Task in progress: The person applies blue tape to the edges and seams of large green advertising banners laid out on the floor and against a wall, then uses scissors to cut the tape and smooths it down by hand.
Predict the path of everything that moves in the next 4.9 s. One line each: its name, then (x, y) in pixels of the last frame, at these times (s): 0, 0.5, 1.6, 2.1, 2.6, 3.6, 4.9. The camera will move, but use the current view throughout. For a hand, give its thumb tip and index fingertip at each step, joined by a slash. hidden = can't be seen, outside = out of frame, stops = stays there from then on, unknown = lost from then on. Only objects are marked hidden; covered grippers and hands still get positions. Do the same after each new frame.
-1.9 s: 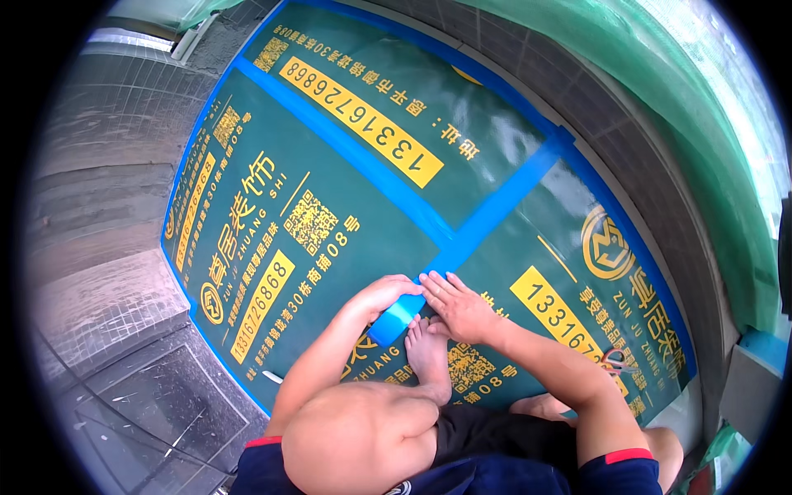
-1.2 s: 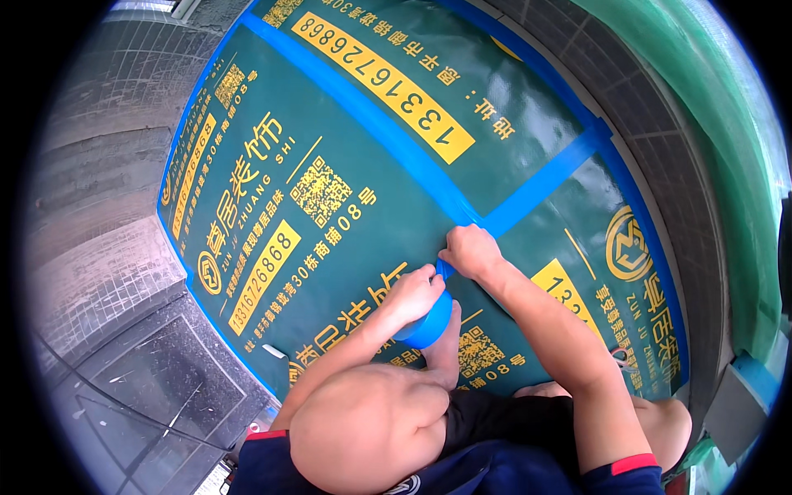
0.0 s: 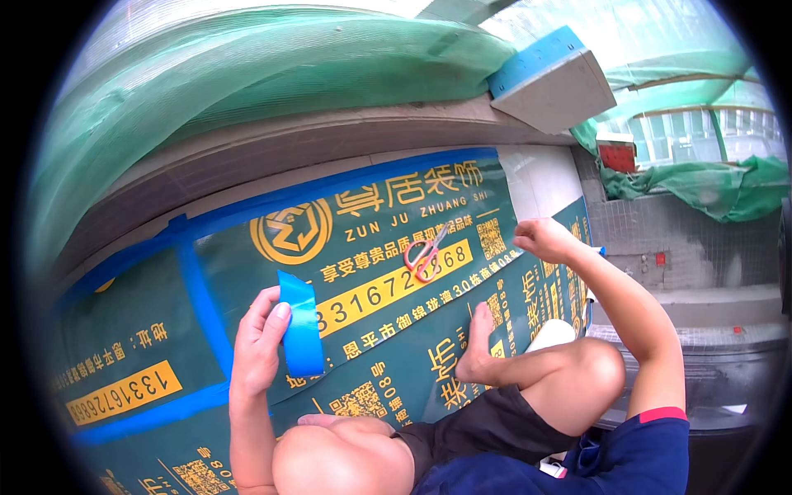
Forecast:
roll of blue tape: (301, 332) (316, 383) (449, 310) (497, 298) (488, 302) (482, 285) (482, 288)
red-handled scissors: (427, 255) (428, 250) (389, 207) stops
left hand: (285, 305)/(299, 294) (289, 361)/(290, 354) (458, 322)/(435, 300) (489, 309)/(445, 271) (463, 300)/(460, 300) (237, 395)/(235, 398) (327, 364)/(274, 379)
right hand: (516, 243)/(520, 239) (458, 260)/(444, 243) (463, 327)/(433, 285) (506, 314)/(488, 279) (503, 312)/(477, 276) (472, 287)/(471, 279) (470, 290)/(472, 280)

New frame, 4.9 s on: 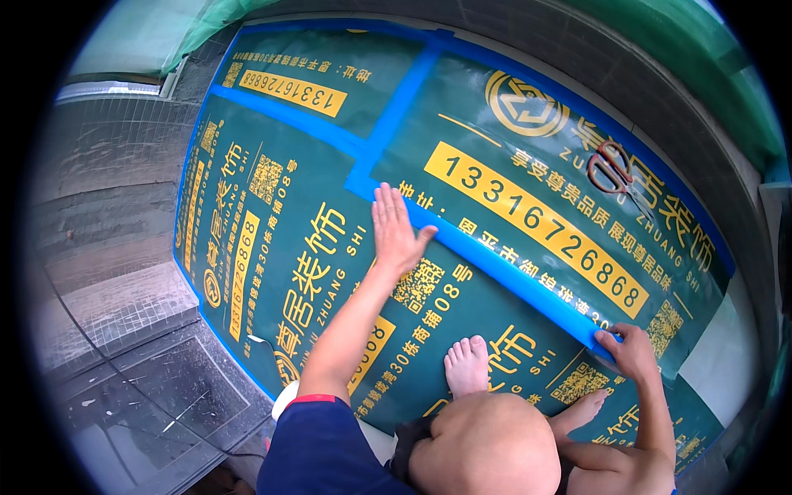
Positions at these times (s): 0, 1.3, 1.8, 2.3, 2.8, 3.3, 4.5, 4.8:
roll of blue tape: (609, 350) (621, 369) (682, 406) (680, 401) (677, 408) (677, 408) (670, 421) (630, 484)
left hand: (437, 229)/(393, 188) (530, 351)/(557, 296) unknown
right hand: (600, 335)/(611, 336) (617, 374)/(622, 367) (670, 395)/(680, 403) (656, 383)/(668, 382) (656, 383)/(665, 388) (658, 384)/(664, 390) (669, 383)/(666, 388) (648, 466)/(645, 468)

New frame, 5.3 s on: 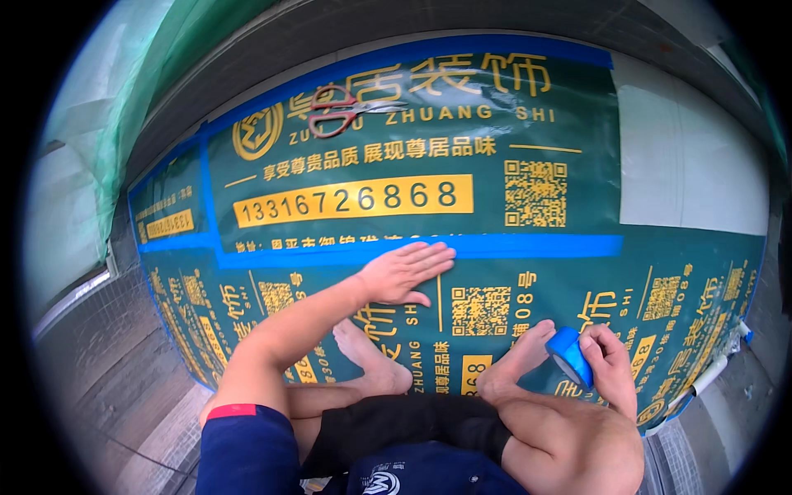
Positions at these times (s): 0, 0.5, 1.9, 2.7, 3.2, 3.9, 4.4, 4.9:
roll of blue tape: (570, 356) (558, 308) (603, 351) (608, 298) (605, 295) (603, 296) (602, 295) (594, 299)
left hand: (430, 307)/(449, 259) (253, 311)/(242, 295) (597, 106)/(590, 100) (601, 63)/(598, 61) (599, 66)/(607, 55) (599, 283)/(623, 228) (599, 277)/(624, 229) (595, 263)/(615, 247)
right hand: (585, 341)/(583, 346) (554, 323)/(558, 293) (613, 334)/(625, 312) (616, 259)/(616, 278) (617, 255)/(619, 274) (614, 253)/(616, 266) (613, 255)/(609, 259) (604, 261)/(601, 267)

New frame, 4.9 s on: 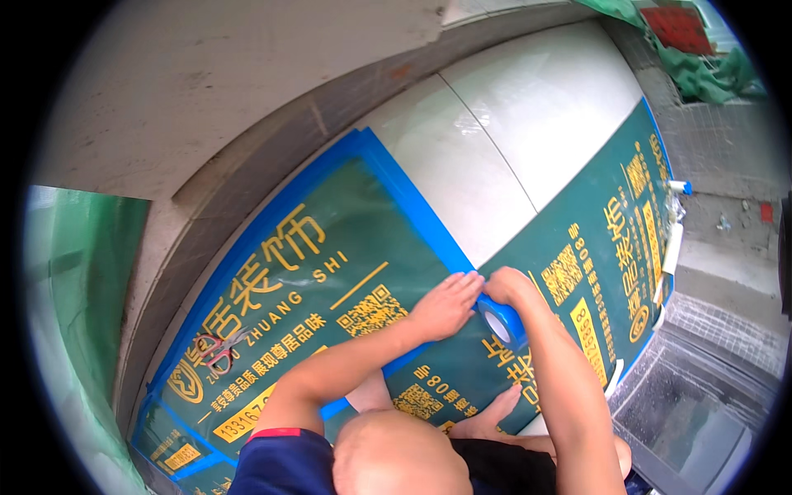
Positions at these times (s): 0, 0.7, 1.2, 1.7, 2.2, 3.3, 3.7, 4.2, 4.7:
roll of blue tape: (501, 321) (509, 328) (515, 363) (512, 325) (334, 286) hidden hidden hidden hidden
large roll of green printed sheeting with white backing: hidden hidden hidden hidden (532, 470) (493, 447) (485, 452) (450, 427) (504, 459)
left hand: (473, 313)/(482, 285) (478, 322)/(487, 289) (474, 319)/(483, 283) (453, 249)/(430, 193) (336, 276)/(344, 240) (560, 366)/(572, 351) (554, 413)/(579, 390) (581, 370)/(564, 353) (625, 398)/(612, 389)
right hand: (488, 287)/(491, 288) (488, 293)/(487, 305) (494, 327)/(490, 338) (508, 354)/(514, 300) (584, 412)/(589, 409) (456, 486)/(492, 494) (445, 474)/(466, 490) outside outside

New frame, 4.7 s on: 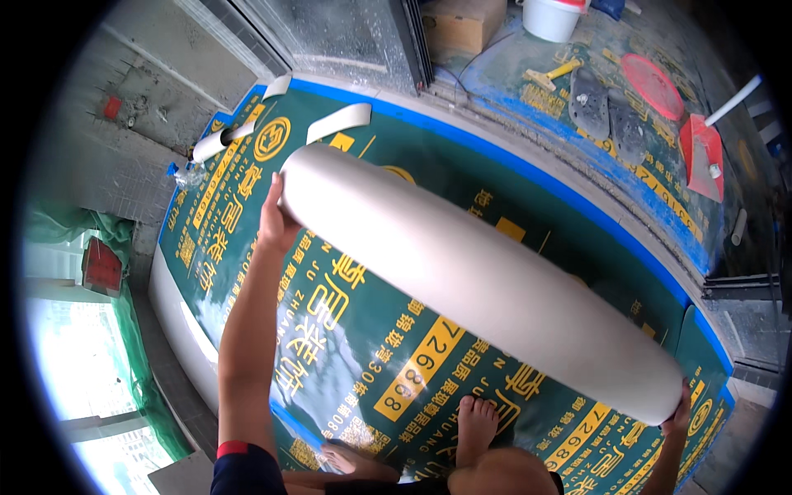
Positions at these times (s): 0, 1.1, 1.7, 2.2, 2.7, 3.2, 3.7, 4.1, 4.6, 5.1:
large roll of green printed sheeting with white backing: (476, 278) (482, 300) (547, 347) (562, 343) (558, 331) (390, 265) (392, 289) (369, 275) (337, 334) (273, 436)
left hand: (276, 176)/(302, 174) (315, 200)/(320, 218) (337, 146)/(372, 135) (584, 288)/(588, 255) (569, 308)/(561, 287) (303, 212)/(305, 218) (291, 232)/(311, 227) (374, 375)/(362, 342) outside outside
right hand: (688, 381)/(674, 374) (639, 427)/(632, 411) (643, 430)/(625, 415) (512, 460)/(511, 456) (609, 446)/(603, 438) (583, 427)/(585, 414) (517, 396)/(518, 380) (457, 445)/(454, 430) (457, 473)/(454, 460) outside

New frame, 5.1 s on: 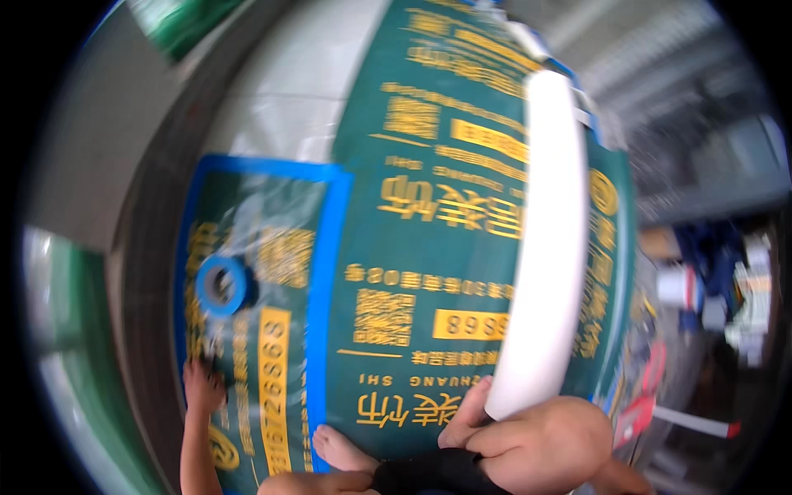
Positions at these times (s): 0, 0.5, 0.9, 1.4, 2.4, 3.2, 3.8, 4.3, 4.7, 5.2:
red-handled scissors: (208, 375) (246, 384) (314, 393) (648, 463) (553, 432) (547, 419) (546, 414) (548, 412) (549, 412) (552, 404)
large roll of green printed sheeting with white backing: (551, 247) (548, 261) (531, 257) (570, 293) (507, 264) (506, 281) (502, 297) (494, 304) stops
left hand: (209, 379)/(196, 358) (223, 381)/(212, 376) (297, 369)/(294, 359) (594, 439)/(601, 417) (530, 386)/(528, 391) (545, 386)/(542, 392) (550, 389)/(547, 395) stops
right hand: (529, 416)/(549, 416) (531, 419)/(520, 416) (518, 407)/(503, 406) (527, 424)/(515, 430) (559, 440)/(557, 429) (561, 419)/(544, 417) (554, 416)/(546, 412) (558, 413)/(550, 414) (560, 413)/(550, 416) (564, 405)/(554, 411)

